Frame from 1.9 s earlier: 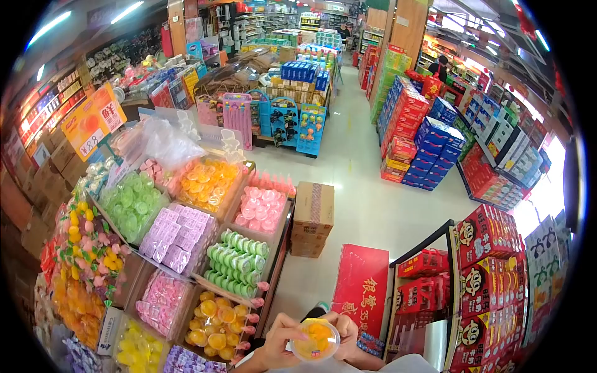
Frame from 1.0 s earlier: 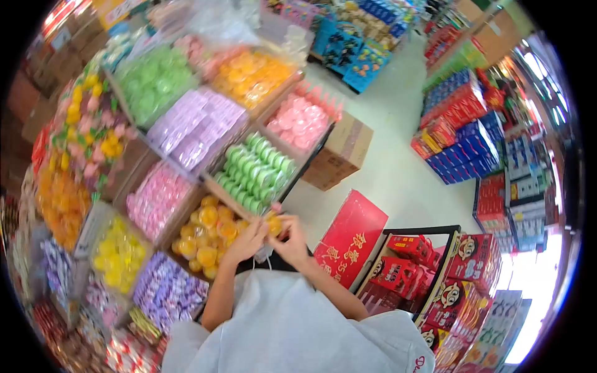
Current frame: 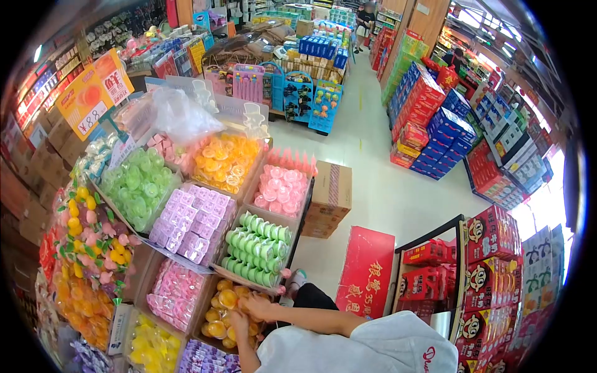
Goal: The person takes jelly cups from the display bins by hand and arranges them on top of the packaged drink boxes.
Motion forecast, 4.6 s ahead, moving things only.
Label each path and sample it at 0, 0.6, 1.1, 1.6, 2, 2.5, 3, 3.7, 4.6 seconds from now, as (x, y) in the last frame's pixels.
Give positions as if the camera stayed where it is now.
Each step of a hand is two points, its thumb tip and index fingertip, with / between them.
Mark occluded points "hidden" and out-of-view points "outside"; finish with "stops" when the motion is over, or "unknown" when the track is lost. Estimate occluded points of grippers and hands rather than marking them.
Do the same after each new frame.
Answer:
left hand: (241, 310)/(239, 311) (241, 308)/(240, 311) (238, 307)/(235, 309) (231, 307)/(217, 307) (251, 295)/(225, 288) (411, 284)/(408, 269) (467, 293)/(469, 283) (503, 277)/(508, 260) (506, 274)/(513, 255)
right hand: (251, 311)/(241, 301) (246, 309)/(241, 300) (244, 312)/(242, 303) (266, 326)/(263, 303) (330, 307)/(331, 290) (437, 297)/(440, 290) (498, 294)/(502, 294) (508, 269)/(518, 273) (505, 268)/(515, 265)

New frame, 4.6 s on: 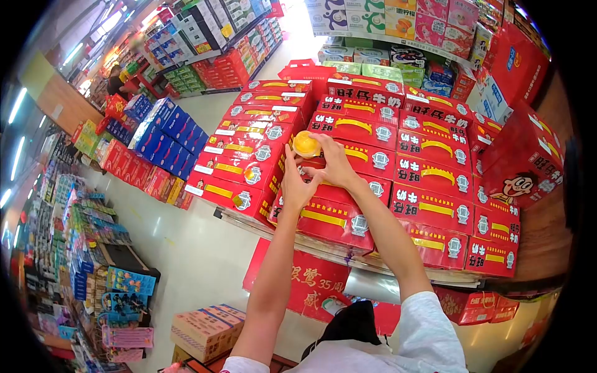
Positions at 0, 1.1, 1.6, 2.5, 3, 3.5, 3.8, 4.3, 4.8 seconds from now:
orange fruit jelly cup: (306, 145) (297, 200) (293, 200) (301, 219) (267, 336) outside outside outside outside
left hand: (321, 171)/(286, 145) (306, 205)/(287, 190) (304, 204)/(283, 188) (305, 245)/(288, 226) (270, 346)/(264, 345) outside outside outside outside
right hand: (307, 170)/(312, 134) (294, 218)/(291, 187) (291, 213)/(288, 187) (296, 237)/(296, 204) (265, 341)/(253, 328) outside outside outside outside

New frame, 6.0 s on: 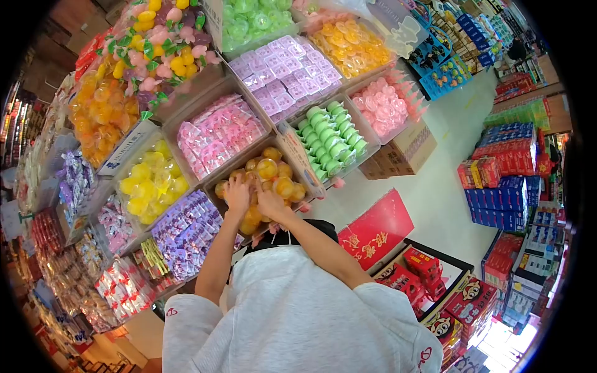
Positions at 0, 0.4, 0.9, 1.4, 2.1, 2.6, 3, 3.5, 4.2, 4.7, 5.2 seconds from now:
left hand: (251, 188)/(248, 176) (246, 193)/(236, 180) (246, 218)/(240, 213) (244, 217)/(242, 213) (254, 222)/(241, 209) (254, 220)/(241, 208) (255, 218)/(240, 209) (256, 215)/(239, 201) (290, 198)/(286, 179) (355, 200)/(347, 188) (422, 300)/(424, 296)
right hand: (260, 204)/(261, 179) (263, 207)/(263, 187) (252, 217)/(254, 202) (253, 217)/(253, 203) (250, 187)/(238, 176) (264, 200)/(255, 188) (266, 205)/(256, 196) (271, 204)/(262, 194) (364, 256)/(371, 249) (410, 281)/(415, 274) (438, 356)/(441, 357)

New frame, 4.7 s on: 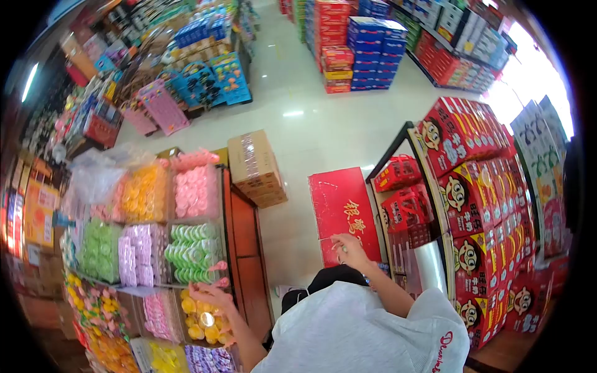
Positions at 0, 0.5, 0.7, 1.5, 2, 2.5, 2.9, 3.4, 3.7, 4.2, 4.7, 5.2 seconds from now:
orange fruit jelly cup: hidden (485, 178) (485, 178) (466, 190) (419, 213) (428, 225) (440, 231) (423, 236) (416, 236) (393, 239) (369, 252) (382, 255)
left hand: (198, 283)/(191, 282) (379, 234)/(379, 227) (417, 216)/(418, 210) (456, 215)/(454, 190) (432, 240)/(415, 199) (438, 231)/(419, 206) (446, 257)/(445, 213) (431, 254)/(429, 220) (429, 245)/(425, 227) (402, 252)/(392, 226) (376, 261)/(371, 248) (398, 261)/(392, 246)
right hand: (338, 246)/(333, 239) (483, 219)/(488, 213) (484, 191)/(497, 182) (460, 199)/(463, 188) (418, 219)/(423, 196) (433, 229)/(444, 205) (442, 238)/(456, 210) (429, 240)/(438, 215) (420, 241)/(428, 209) (399, 244)/(406, 218) (377, 260)/(381, 232) (387, 262)/(391, 230)

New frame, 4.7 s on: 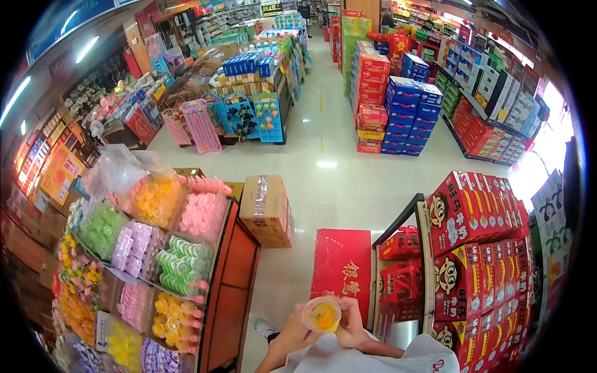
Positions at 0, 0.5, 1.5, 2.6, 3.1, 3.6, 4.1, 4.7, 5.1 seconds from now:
orange fruit jelly cup: (322, 315) (329, 322) (325, 332) (219, 330) (181, 333) (176, 324) (164, 318) (170, 329) (161, 322)
left hand: (325, 325)/(324, 312) (341, 332)/(339, 316) (326, 345)/(330, 320) (232, 346)/(229, 323) (191, 347)/(186, 325) (185, 336)/(180, 314) (169, 323)/(173, 322) (175, 333)/(166, 327) (169, 325)/(162, 319)
right hand: (325, 324)/(334, 300) (333, 330)/(344, 301) (323, 337)/(343, 329) (228, 338)/(237, 330) (190, 342)/(197, 336) (185, 332)/(190, 325) (165, 324)/(164, 312) (179, 329)/(171, 323) (170, 316)/(163, 310)

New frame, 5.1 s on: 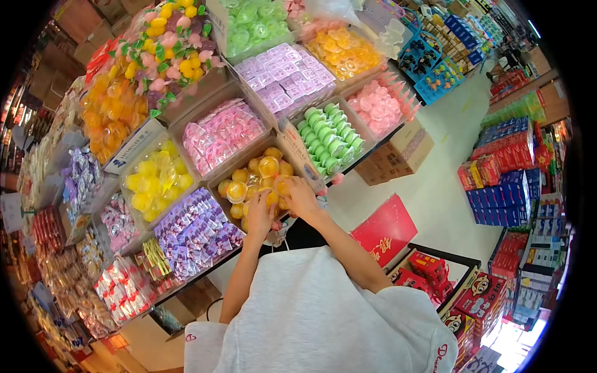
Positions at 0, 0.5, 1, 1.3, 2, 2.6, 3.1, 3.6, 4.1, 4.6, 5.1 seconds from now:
green-lidded jelly cup: hidden hidden (326, 167) (343, 159) (367, 153) (390, 246) (416, 270) (436, 299) (453, 328) (476, 331) (476, 330)
left hand: (274, 204)/(269, 190) (276, 201)/(272, 191) (323, 202)/(324, 191) (343, 164)/(333, 154) (361, 151)/(358, 143) (387, 239)/(380, 240) (415, 263)/(406, 260) (436, 294)/(429, 291) (449, 325)/(452, 319) (468, 328)/(475, 322) (467, 326)/(470, 321)
right hand: (286, 195)/(283, 182) (304, 210)/(302, 206) (335, 209)/(332, 205) (349, 162)/(351, 150) (373, 158)/(374, 153) (390, 251)/(376, 251) (418, 268)/(408, 262) (440, 301)/(433, 295) (450, 331)/(449, 324) (473, 332)/(474, 329) (472, 330)/(475, 331)

